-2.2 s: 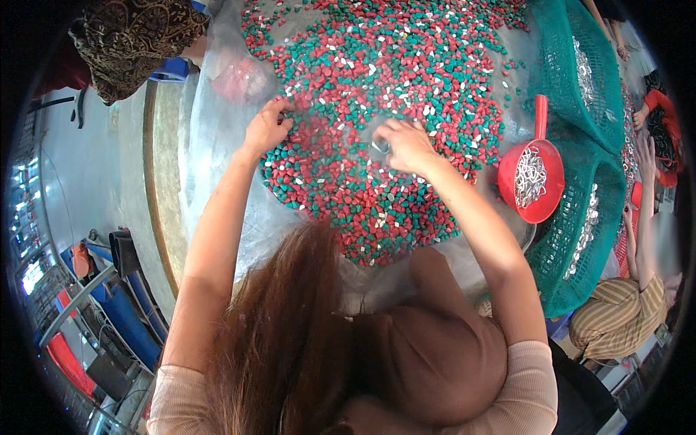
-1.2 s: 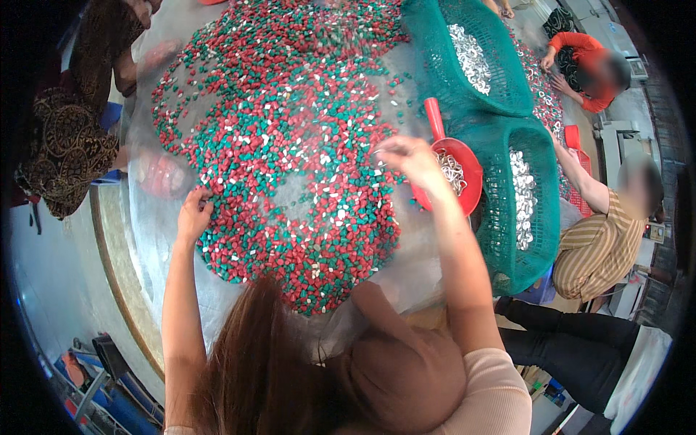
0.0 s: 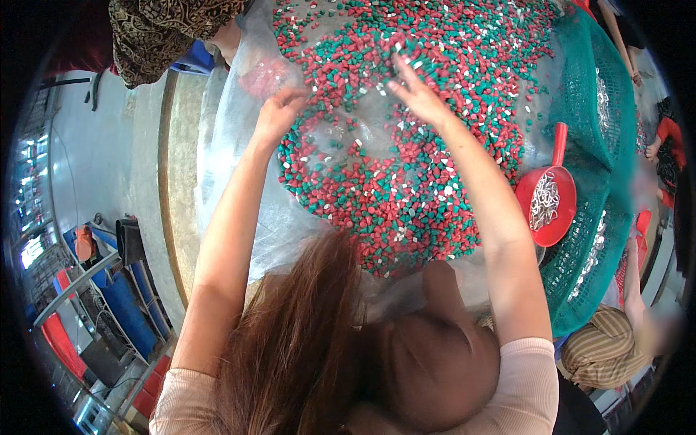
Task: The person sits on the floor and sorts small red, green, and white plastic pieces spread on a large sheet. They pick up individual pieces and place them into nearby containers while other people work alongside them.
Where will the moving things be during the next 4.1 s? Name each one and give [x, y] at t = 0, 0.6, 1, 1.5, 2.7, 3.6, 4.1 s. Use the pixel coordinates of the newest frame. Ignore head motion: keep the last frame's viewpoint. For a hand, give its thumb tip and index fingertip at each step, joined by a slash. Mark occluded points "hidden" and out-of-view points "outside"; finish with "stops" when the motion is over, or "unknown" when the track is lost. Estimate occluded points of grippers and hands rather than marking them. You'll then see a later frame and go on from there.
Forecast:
red plastic scoop of metal rings: [545, 203] [545, 203] [545, 203] [545, 203] [545, 203] [555, 200] [584, 215]
large translucent white mesh sheet: [381, 125] [381, 125] [381, 125] [381, 125] [381, 125] [420, 84] [410, 72]
pile of red, green and white pieces: [413, 125] [416, 128] [411, 134] [409, 146] [400, 119] [421, 58] [421, 58]
left hand: [302, 101]/[307, 94] [302, 118]/[307, 112] [311, 119]/[315, 114] [323, 117]/[328, 112] [247, 122]/[242, 102] [520, 177]/[509, 160] [541, 173]/[534, 165]
right hand: [386, 84]/[394, 57] [440, 237]/[421, 219] [448, 88]/[443, 62] [395, 283]/[377, 271] [477, 91]/[497, 82] [515, 224]/[536, 225] [488, 194]/[500, 177]

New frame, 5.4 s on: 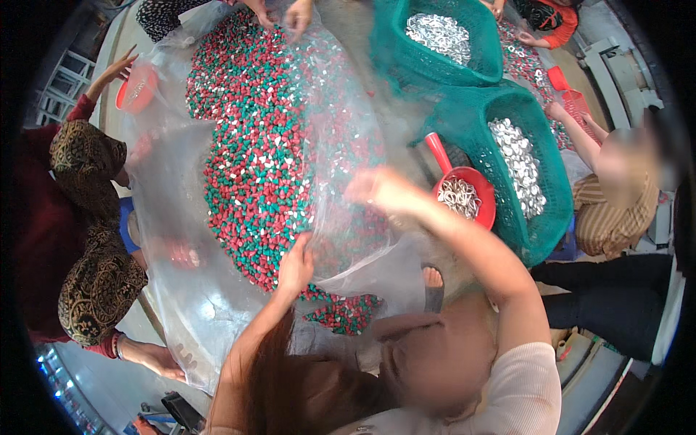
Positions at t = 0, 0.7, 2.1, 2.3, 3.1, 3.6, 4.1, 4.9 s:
large translucent white mesh sheet: [272, 179] [264, 164] [278, 168] [279, 166] [276, 188] [282, 205] [290, 193] [283, 206]
pile of red, green and white pieces: [261, 158] [261, 158] [261, 158] [261, 158] [261, 158] [261, 158] [261, 158] [254, 143]
left hand: [308, 250]/[309, 234] [293, 295]/[290, 290] [337, 287]/[333, 278] [329, 291]/[324, 283] [324, 291]/[319, 284] [216, 298]/[198, 291] [263, 371]/[268, 368] outside/[246, 428]
right hand: [350, 197]/[351, 198] [378, 94]/[381, 84] [326, 66]/[328, 59] [347, 85]/[350, 76] [396, 112]/[398, 108] [355, 132]/[359, 102] [394, 259]/[419, 204] [435, 336]/[448, 311]

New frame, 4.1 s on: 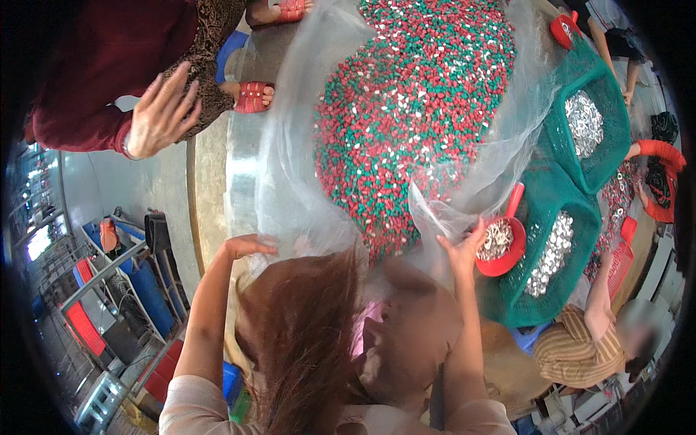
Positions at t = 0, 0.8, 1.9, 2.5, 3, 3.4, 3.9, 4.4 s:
large translucent white mesh sheet: [397, 130] [395, 143] [428, 103] outside [443, 95] [447, 115] [451, 131] [448, 151]
pile of red, green and white pieces: [408, 109] [419, 90] [428, 94] outside [442, 12] [444, 56] [444, 67] [422, 111]
left hand: [275, 249]/[277, 248] [238, 311]/[234, 291] [249, 318]/[253, 316] [73, 285]/[90, 266] [212, 370]/[212, 356] [235, 343]/[245, 333] [264, 358]/[250, 339] [273, 336]/[261, 320]
right hand: [435, 237]/[479, 216] [422, 311]/[440, 300] [488, 307]/[478, 307] [652, 313]/[638, 308] [552, 356]/[564, 331] [547, 350]/[556, 332] [540, 383]/[550, 359] [538, 378]/[543, 356]

